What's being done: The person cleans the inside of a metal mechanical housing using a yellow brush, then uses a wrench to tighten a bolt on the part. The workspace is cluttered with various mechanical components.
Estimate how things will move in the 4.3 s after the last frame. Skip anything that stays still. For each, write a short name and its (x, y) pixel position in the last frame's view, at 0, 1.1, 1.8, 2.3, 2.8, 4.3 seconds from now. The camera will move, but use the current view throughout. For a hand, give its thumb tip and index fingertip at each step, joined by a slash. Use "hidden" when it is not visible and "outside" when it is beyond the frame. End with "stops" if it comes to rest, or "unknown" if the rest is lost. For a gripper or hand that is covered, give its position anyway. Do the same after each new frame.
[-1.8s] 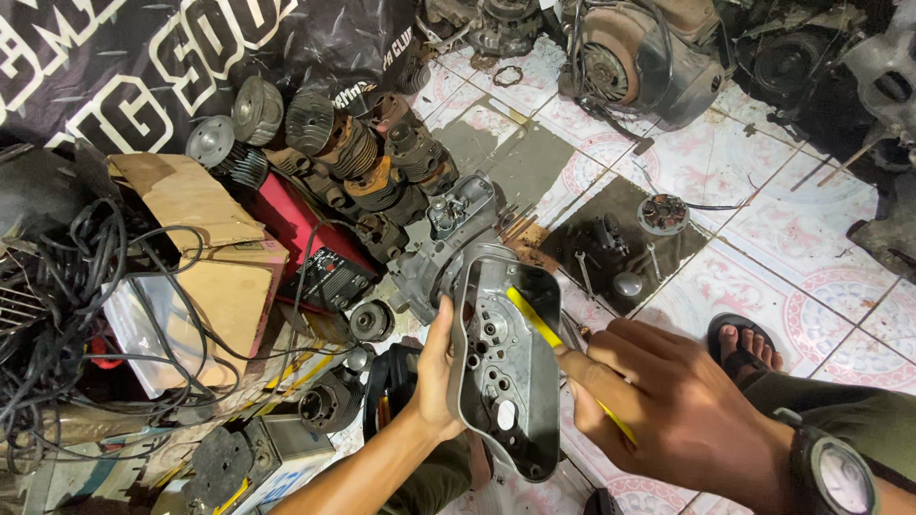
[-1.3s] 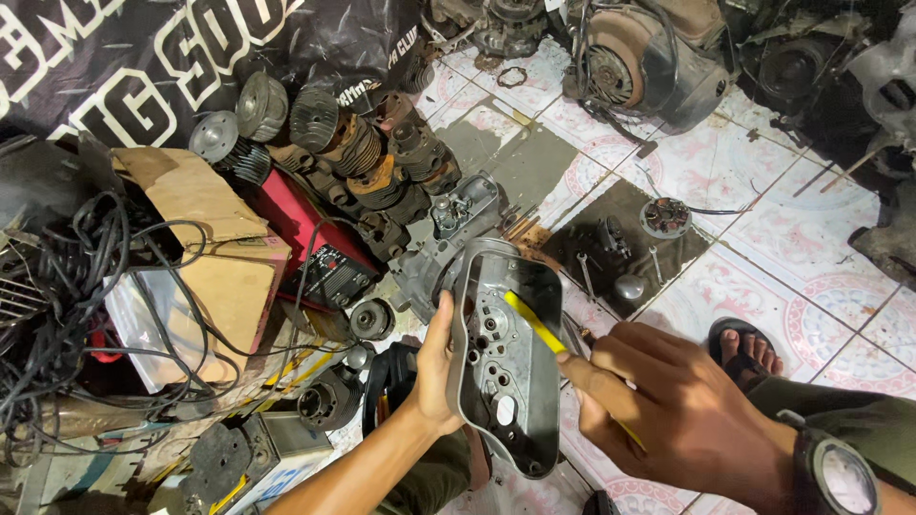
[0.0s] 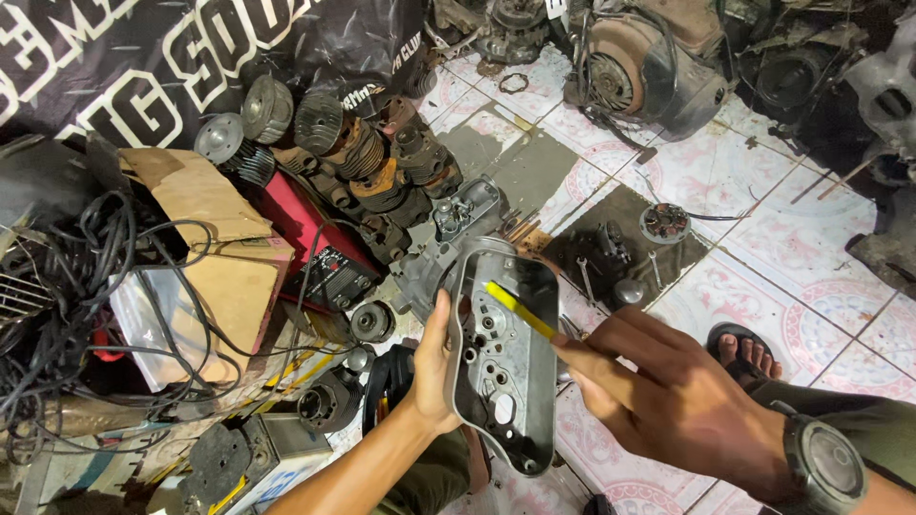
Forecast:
gray metal housing: (505, 356) (514, 372) (519, 374) (520, 376) (530, 376) (541, 385)
yellow-handled brush: (555, 336) (558, 335) (580, 332) (580, 341) (578, 325) (585, 332)
left hand: (445, 302)/(527, 305) (464, 310)/(518, 312) (468, 309)/(504, 325) (473, 313)/(530, 327) (481, 311)/(543, 323) (499, 321)/(560, 337)
right hand: (580, 387)/(555, 350) (577, 386)/(562, 355) (598, 361)/(574, 344) (600, 366)/(577, 343) (637, 377)/(609, 360) (640, 366)/(567, 344)

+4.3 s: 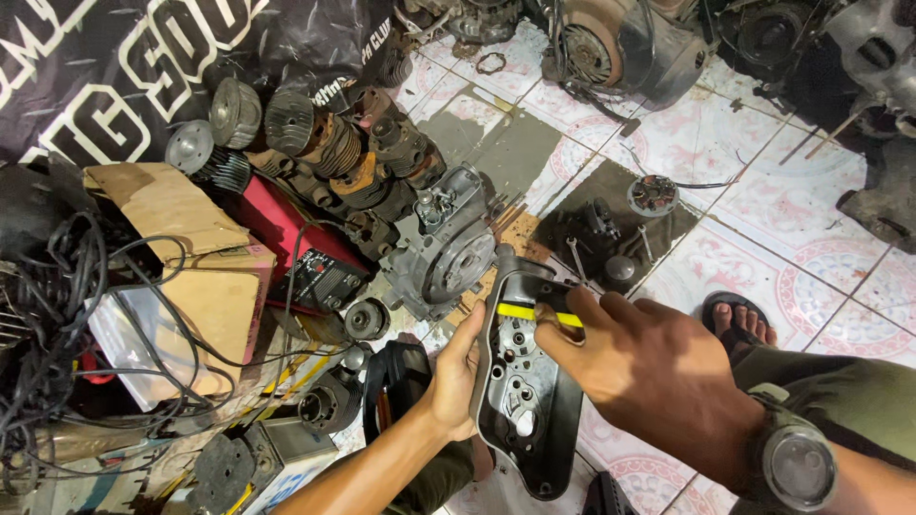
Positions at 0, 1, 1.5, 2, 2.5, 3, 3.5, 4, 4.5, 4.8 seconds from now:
gray metal housing: (530, 375) (529, 376) (534, 377) (528, 370) (524, 372) (525, 375) (523, 374) (517, 362) stops
yellow-handled brush: (570, 319) (570, 325) (577, 318) (573, 312) (572, 310) (574, 322) (570, 336) (569, 337) (565, 342) (570, 323)
left hand: (482, 313)/(546, 324) (482, 313)/(544, 323) (487, 314)/(545, 330) (478, 309)/(544, 327) (478, 309)/(542, 328) (484, 312)/(538, 333) (475, 305)/(521, 323) (467, 302)/(529, 313) stops
right hand: (626, 350)/(552, 333) (601, 348)/(553, 336) (601, 337)/(558, 329) (595, 311)/(549, 306) (598, 341)/(549, 313) (606, 352)/(555, 334) (605, 359)/(549, 327) (590, 362)/(544, 330) (584, 359)/(546, 332) (583, 359)/(549, 324)

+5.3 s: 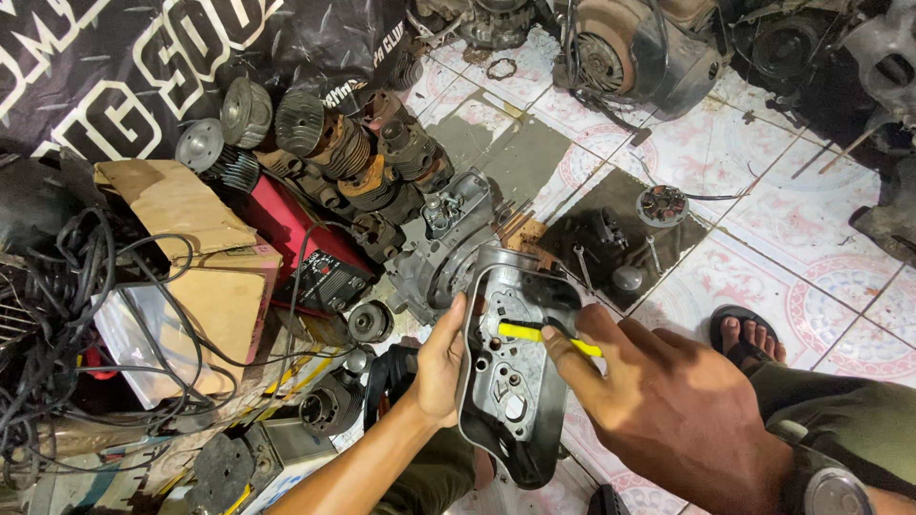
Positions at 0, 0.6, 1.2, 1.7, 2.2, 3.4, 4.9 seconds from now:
left hand: (463, 306)/(528, 311) (470, 309)/(531, 314) (467, 310)/(529, 315) (466, 307)/(532, 314) (468, 308)/(532, 313) (462, 309)/(526, 314) (453, 304)/(500, 293)

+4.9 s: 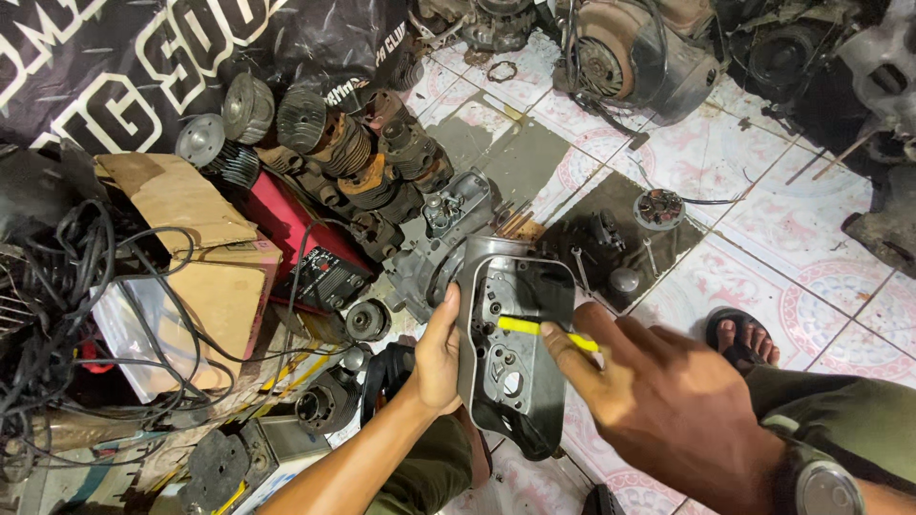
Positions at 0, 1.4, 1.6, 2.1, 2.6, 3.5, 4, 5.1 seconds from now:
left hand: (456, 301)/(502, 291) (450, 299)/(490, 282) (449, 299)/(489, 284) (449, 300)/(493, 287) (449, 299)/(491, 286) (449, 300)/(494, 285) (455, 305)/(504, 296) (453, 305)/(514, 307)
right hand: (604, 371)/(556, 337) (598, 372)/(547, 334) (601, 366)/(549, 334) (595, 362)/(552, 333) (584, 364)/(553, 332) (575, 374)/(557, 339) (580, 377)/(536, 336) (583, 374)/(535, 333)

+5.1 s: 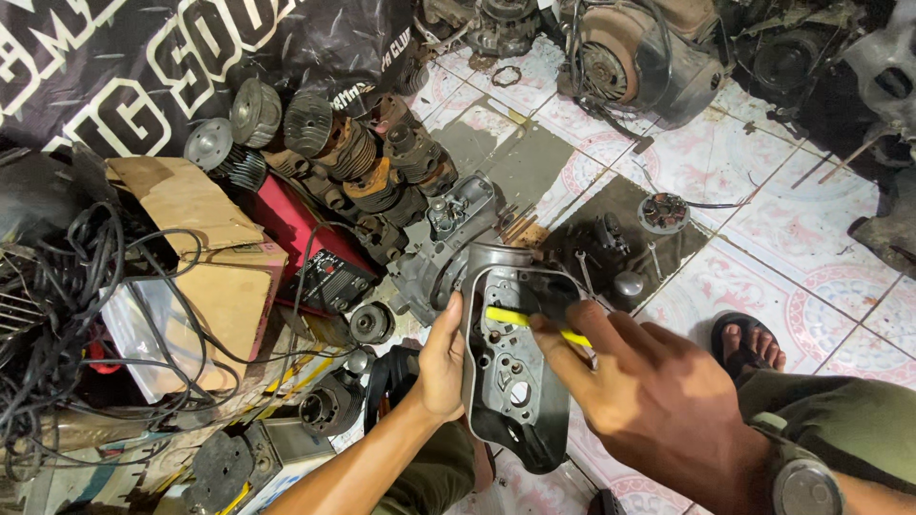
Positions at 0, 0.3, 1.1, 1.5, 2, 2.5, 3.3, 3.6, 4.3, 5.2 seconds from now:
yellow-handled brush: (565, 335) (567, 332) (567, 333) (565, 347) (568, 347) (566, 347) (557, 343) (567, 337) (613, 274) (598, 271)
left hand: (457, 306)/(518, 308) (453, 304)/(504, 296) (461, 306)/(520, 308) (462, 308)/(515, 306) (464, 305)/(521, 305) (461, 306)/(523, 306) (452, 306)/(497, 290) (445, 299)/(500, 291) (439, 326)/(486, 310) (455, 322)/(509, 311)
right hand: (588, 374)/(540, 333) (587, 372)/(539, 336) (594, 367)/(542, 343) (592, 372)/(544, 338) (589, 370)/(549, 339) (585, 376)/(545, 342) (584, 366)/(529, 336) (574, 367)/(534, 332) (627, 300)/(602, 268) (570, 304)/(581, 297)

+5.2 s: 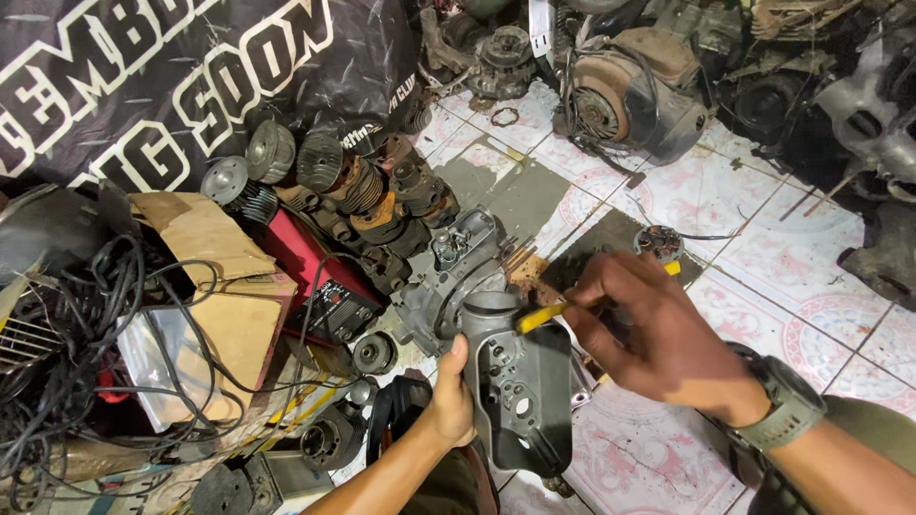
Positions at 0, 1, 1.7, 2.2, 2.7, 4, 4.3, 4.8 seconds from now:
gray metal housing: (518, 386) (533, 372) (527, 369) (516, 370) (509, 383) (511, 382) (532, 394) (530, 397)
yellow-handled brush: (595, 296) (586, 303) (595, 295) (602, 292) (581, 298) (656, 267) (659, 327) (643, 363)
left hand: (461, 346)/(513, 336) (478, 342)/(524, 333) (474, 344)/(512, 323) (456, 350)/(510, 332) (454, 320)/(534, 323) (549, 417)/(478, 331) (579, 445)/(489, 338) (569, 440)/(487, 336)
right hand: (570, 326)/(580, 321) (556, 332)/(569, 327) (565, 332)/(572, 324) (579, 331)/(581, 325) (547, 344)/(553, 322) (616, 287)/(636, 279) (650, 324)/(650, 328) (638, 358)/(649, 351)

